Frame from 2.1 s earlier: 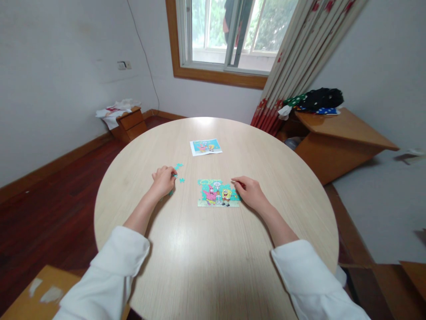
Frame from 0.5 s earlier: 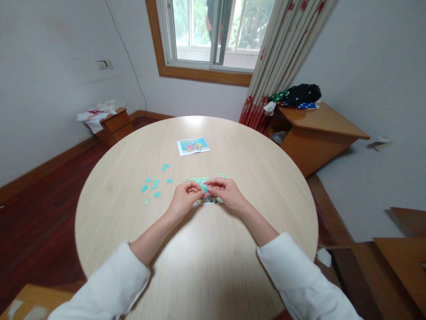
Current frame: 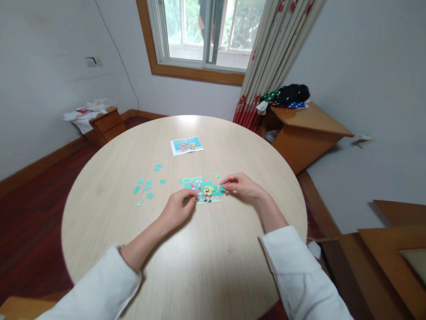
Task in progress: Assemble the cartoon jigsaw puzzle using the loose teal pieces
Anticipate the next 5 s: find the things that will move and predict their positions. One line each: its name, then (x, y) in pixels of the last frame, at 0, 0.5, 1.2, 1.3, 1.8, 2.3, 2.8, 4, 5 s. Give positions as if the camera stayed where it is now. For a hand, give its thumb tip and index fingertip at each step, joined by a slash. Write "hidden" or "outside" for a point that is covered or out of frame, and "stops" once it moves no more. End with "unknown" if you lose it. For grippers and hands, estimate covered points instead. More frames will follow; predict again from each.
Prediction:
teal jigsaw edge piece: (222, 188) (224, 191) (224, 192) (223, 192) (225, 188) (222, 188) (199, 196) (182, 194) (182, 195)
left hand: (195, 198)/(199, 199) (209, 219)/(213, 211) (211, 222)/(212, 207) (211, 223)/(212, 208) (211, 222)/(213, 207) (211, 222)/(213, 209) (204, 199)/(198, 199) (182, 194)/(182, 196) (183, 196)/(182, 199)
right hand: (221, 188)/(220, 186) (223, 193)/(224, 191) (225, 195)/(222, 192) (224, 195)/(221, 192) (223, 187)/(220, 186) (221, 187)/(218, 185) (199, 202)/(196, 194) (202, 193)/(197, 193) (201, 193)/(197, 192)

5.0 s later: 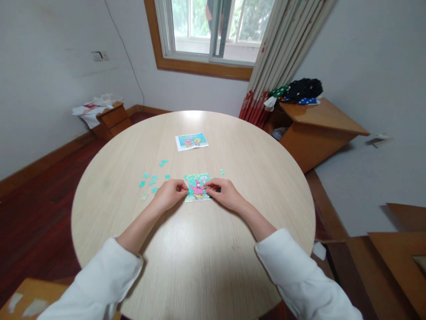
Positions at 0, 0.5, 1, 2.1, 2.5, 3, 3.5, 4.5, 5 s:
teal jigsaw piece: (146, 176) (146, 176) hidden (145, 175) (144, 173) (189, 185) (199, 189) (201, 190) (216, 175)
left hand: (187, 191)/(186, 194) (189, 192)/(186, 194) (150, 166)/(148, 175) (146, 177)/(146, 175) (147, 175)/(145, 173) (194, 186)/(189, 185) (200, 190)/(198, 189) (201, 192)/(199, 193) (174, 173)/(174, 174)
right hand: (206, 190)/(202, 188) (206, 189)/(202, 188) (211, 182)/(210, 181) (213, 181)/(211, 181) (213, 181)/(211, 180) (204, 186)/(201, 185) (199, 190)/(196, 186) (200, 190)/(197, 189) (216, 175)/(212, 174)

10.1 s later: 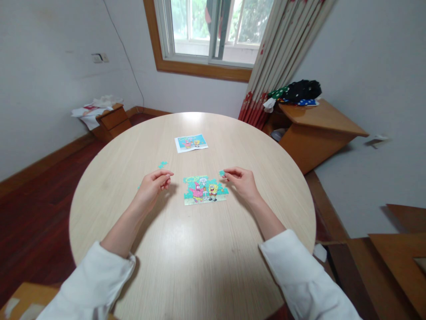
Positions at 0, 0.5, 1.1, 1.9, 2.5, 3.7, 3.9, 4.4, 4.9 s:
teal jigsaw piece: (222, 173) (222, 173) (226, 171) (224, 169) (225, 168) (223, 171) (200, 183) (162, 211) (162, 210)
left hand: (173, 177)/(173, 176) (172, 177)/(173, 176) (172, 177)/(173, 176) (172, 177)/(173, 176) (172, 176)/(172, 175) (138, 175)/(139, 176) (140, 181)/(139, 184) (144, 190)/(135, 191) (144, 200)/(141, 199)
right hand: (222, 173)/(222, 172) (223, 173)/(223, 172) (228, 172)/(223, 167) (225, 171)/(222, 167) (226, 168)/(223, 166) (223, 171)/(220, 168) (203, 184)/(196, 181) (162, 209)/(157, 209) (161, 208)/(158, 204)

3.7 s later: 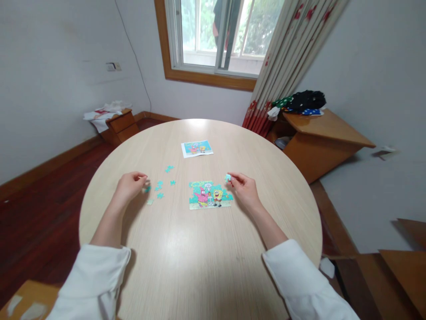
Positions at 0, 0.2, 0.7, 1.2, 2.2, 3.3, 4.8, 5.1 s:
teal jigsaw piece: (228, 178) (206, 188) (168, 214) stops
pale green jigsaw corner piece: (150, 202) (150, 202) (150, 202) (149, 200) (149, 201) (181, 198) (232, 202) (233, 202)
left hand: (147, 178)/(147, 179) (148, 184)/(147, 187) (152, 193)/(143, 193) (152, 202)/(149, 201) (150, 205)/(149, 203) (184, 201)/(173, 199) (209, 228)/(210, 217) (210, 227)/(211, 216)
right hand: (229, 177)/(226, 174) (209, 189)/(202, 186) (168, 212)/(164, 212) (168, 211)/(164, 207) (169, 212)/(166, 206) (183, 201)/(179, 202) (233, 202)/(232, 202) (232, 202)/(231, 201)

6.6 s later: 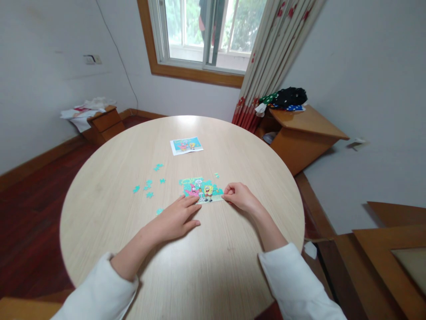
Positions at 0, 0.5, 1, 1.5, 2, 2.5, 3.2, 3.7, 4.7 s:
teal jigsaw piece: (136, 189) (136, 189) (136, 189) (136, 189) (137, 189) (137, 189) (142, 180) (145, 180) (157, 184)
left hand: (200, 223)/(202, 212) (201, 220)/(202, 212) (173, 190)/(175, 193) (126, 184)/(132, 183) (134, 190)/(139, 187) (136, 189)/(136, 190) (145, 179)/(143, 176) (151, 179)/(151, 177) (161, 188)/(158, 182)

